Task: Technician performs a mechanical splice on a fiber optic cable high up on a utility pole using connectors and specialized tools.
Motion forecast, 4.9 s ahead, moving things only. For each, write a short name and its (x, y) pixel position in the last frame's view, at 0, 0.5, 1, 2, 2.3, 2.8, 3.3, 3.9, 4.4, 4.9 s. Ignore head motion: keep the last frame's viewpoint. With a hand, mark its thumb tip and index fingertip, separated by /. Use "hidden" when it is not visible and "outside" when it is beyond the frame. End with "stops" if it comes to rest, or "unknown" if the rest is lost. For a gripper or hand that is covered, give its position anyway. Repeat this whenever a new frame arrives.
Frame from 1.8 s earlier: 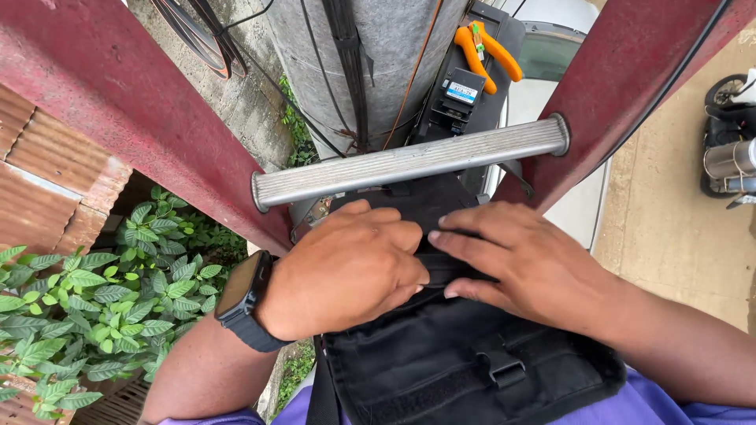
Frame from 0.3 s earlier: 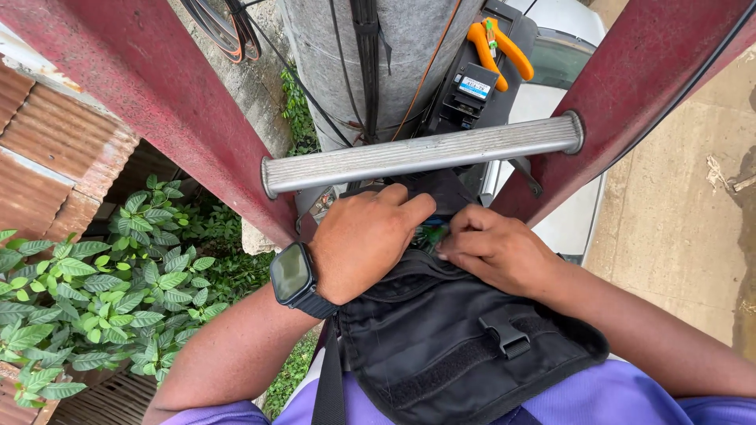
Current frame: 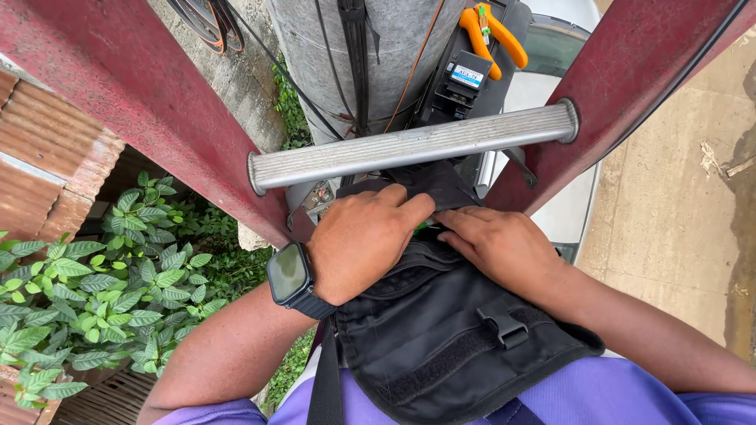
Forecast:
green, orange and white fiber connector: hidden hidden hidden (442, 232) (450, 234) (430, 223) (436, 243) (430, 233) (397, 217) (417, 227)
clear plastic connector wrapper: hidden hidden hidden (452, 231) (444, 234) (434, 219) (435, 245) (438, 232) (449, 231) hidden
left hand: (409, 224)/(416, 212) (401, 232)/(413, 222) (413, 243)/(412, 238) (418, 239)/(423, 221) (423, 238)/(420, 226) (419, 232)/(418, 219) (426, 249)/(426, 242) (422, 234)/(426, 221) (392, 219)/(390, 207) (415, 235)/(418, 216)
right hand: (444, 240)/(440, 221) (449, 233)/(448, 223) (437, 230)/(436, 225) (460, 241)/(456, 217) (450, 248)/(446, 224) (443, 238)/(445, 219) (447, 260)/(447, 250) (461, 235)/(463, 228) (478, 238)/(488, 230) (433, 252)/(429, 225)

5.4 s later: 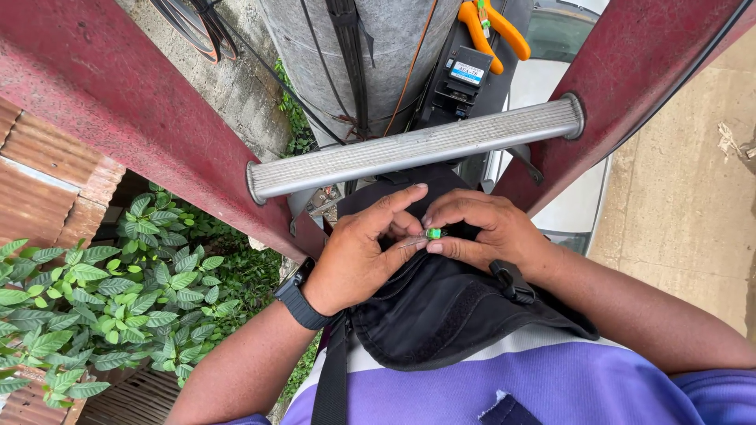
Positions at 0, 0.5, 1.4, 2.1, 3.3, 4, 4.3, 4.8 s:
green, orange and white fiber connector: (433, 234) (461, 239) (464, 216) (413, 199) (370, 194) (368, 175) (375, 174) hidden
left hand: (420, 242)/(423, 191) (434, 253)/(436, 224) (433, 235)/(419, 209) (428, 211)/(426, 194) (373, 194)/(374, 180) (373, 181)/(368, 157) (382, 182)/(377, 161) unknown
right hand: (432, 253)/(430, 229) (445, 252)/(437, 232) (467, 240)/(433, 194) (444, 213)/(446, 191) outside outside outside unknown

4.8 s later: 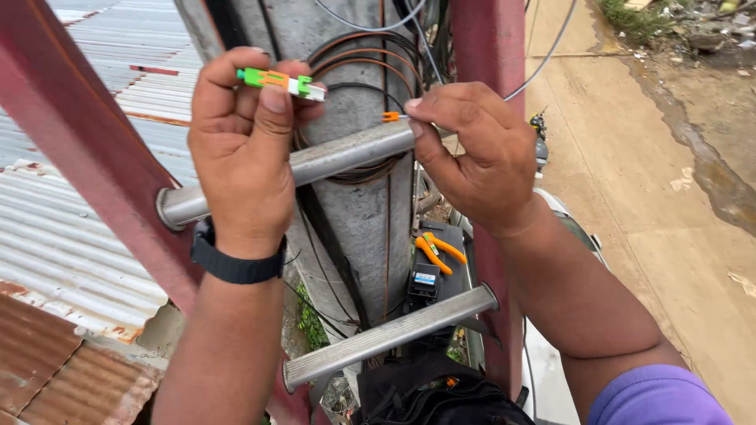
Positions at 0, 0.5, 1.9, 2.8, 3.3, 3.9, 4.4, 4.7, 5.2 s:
green, orange and white fiber connector: (281, 83) (261, 109) (206, 109) (232, 118) (238, 119) (250, 122) (256, 124) (261, 123) (262, 130)
fiber cable with orange clip: (393, 117) (367, 124) (318, 96) (303, 108) (301, 110) (295, 117) (297, 120) (299, 120) (297, 126)
left hand: (275, 97)/(263, 74) (253, 123)/(247, 90) (190, 129)/(187, 106) (219, 136)/(215, 114) (228, 137)/(224, 115) (237, 139)/(231, 113) (243, 140)/(240, 113) (248, 139)/(245, 117) (251, 141)/(248, 119)
right hand: (404, 130)/(407, 113) (384, 135)/(389, 127) (350, 104)/(335, 79) (336, 115)/(322, 95) (336, 113)/(321, 98) (324, 118)/(316, 106) (333, 132)/(306, 108) (338, 134)/(302, 105) (332, 154)/(299, 113)

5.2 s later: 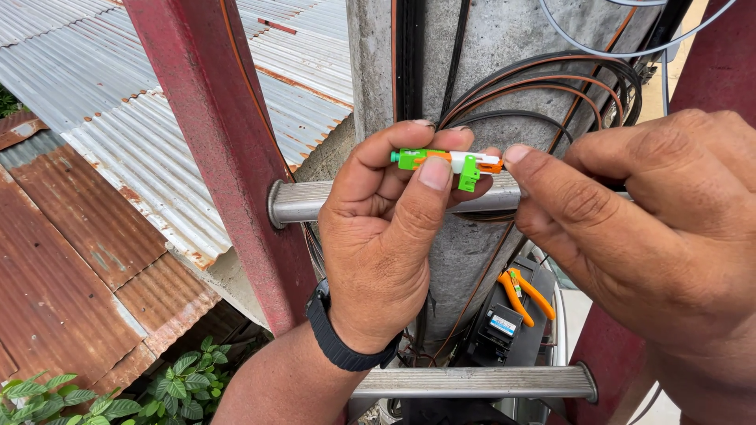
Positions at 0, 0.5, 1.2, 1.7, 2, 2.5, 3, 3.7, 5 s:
green, orange and white fiber connector: (446, 162) (449, 171) (451, 173) (455, 176) (455, 176) (457, 175) (388, 136) (426, 176) (458, 193)
fiber cable with orange clip: (491, 166) (494, 176) (496, 178) (502, 180) (501, 181) (502, 180) (536, 148) (534, 158) (539, 243)
left hand: (432, 175)/(430, 143) (438, 182)/(435, 153) (441, 179)/(441, 155) (444, 186)/(443, 164) (446, 186)/(445, 164) (447, 186)/(448, 161) (367, 147)/(369, 104) (419, 170)/(416, 118) (554, 255)/(553, 228)
right hand: (518, 207)/(512, 159) (522, 199)/(516, 171) (524, 195)/(518, 168) (530, 194)/(520, 168) (528, 197)/(518, 167) (534, 187)/(529, 171) (556, 169)/(570, 142) (549, 169)/(569, 143) (586, 274)/(605, 247)

